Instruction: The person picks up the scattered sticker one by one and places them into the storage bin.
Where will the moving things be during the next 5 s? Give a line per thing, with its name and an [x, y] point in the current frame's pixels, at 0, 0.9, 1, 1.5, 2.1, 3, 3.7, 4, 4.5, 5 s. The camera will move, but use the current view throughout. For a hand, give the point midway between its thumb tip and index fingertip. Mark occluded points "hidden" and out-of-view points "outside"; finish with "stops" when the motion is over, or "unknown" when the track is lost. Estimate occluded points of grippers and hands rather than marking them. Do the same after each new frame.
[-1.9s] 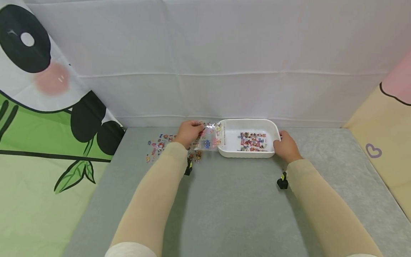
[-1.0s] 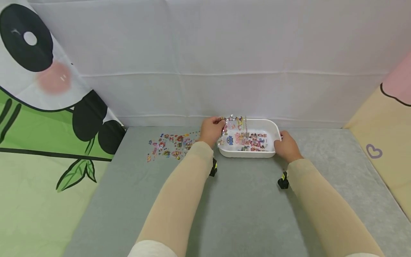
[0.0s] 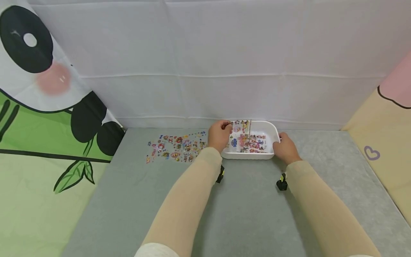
left hand: [226, 125] [227, 128] [225, 127] [214, 131] [200, 141] [183, 142] [184, 145] stops

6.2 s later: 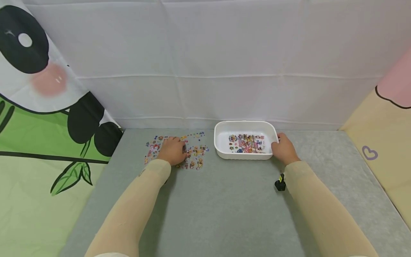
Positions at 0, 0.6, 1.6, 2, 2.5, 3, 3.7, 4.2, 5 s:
clear sticker sheet with orange and brown characters: [192, 157] [192, 157] [192, 157] [194, 154] [196, 151] [194, 150] [196, 145] [201, 144] [217, 139]
left hand: [181, 150] [181, 152] [182, 150] [183, 149] [184, 145] [182, 143] [183, 138] [189, 135] [204, 130]

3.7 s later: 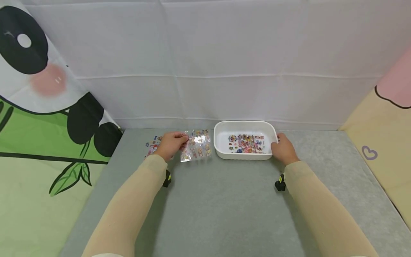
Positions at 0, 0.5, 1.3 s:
clear sticker sheet with orange and brown characters: [196, 146] [201, 144] [217, 139]
left hand: [184, 138] [189, 136] [204, 130]

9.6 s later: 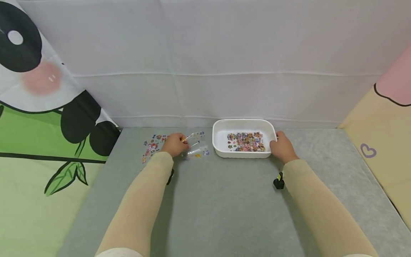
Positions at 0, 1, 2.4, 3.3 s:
clear sticker sheet with small blue and yellow stickers: [195, 146] [195, 144] [196, 143] [195, 128]
left hand: [182, 146] [182, 141] [181, 137] [181, 121]

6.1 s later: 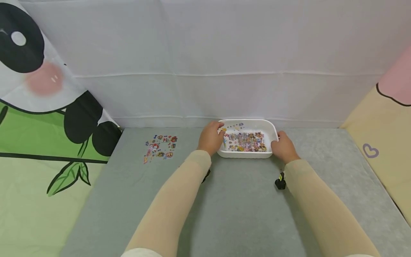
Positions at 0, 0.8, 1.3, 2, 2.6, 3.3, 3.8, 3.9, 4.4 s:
clear sticker sheet with small blue and yellow stickers: [233, 136] [242, 142] stops
left hand: [218, 128] [199, 129] [181, 132] [159, 135] [160, 141] [163, 143] [161, 142] stops

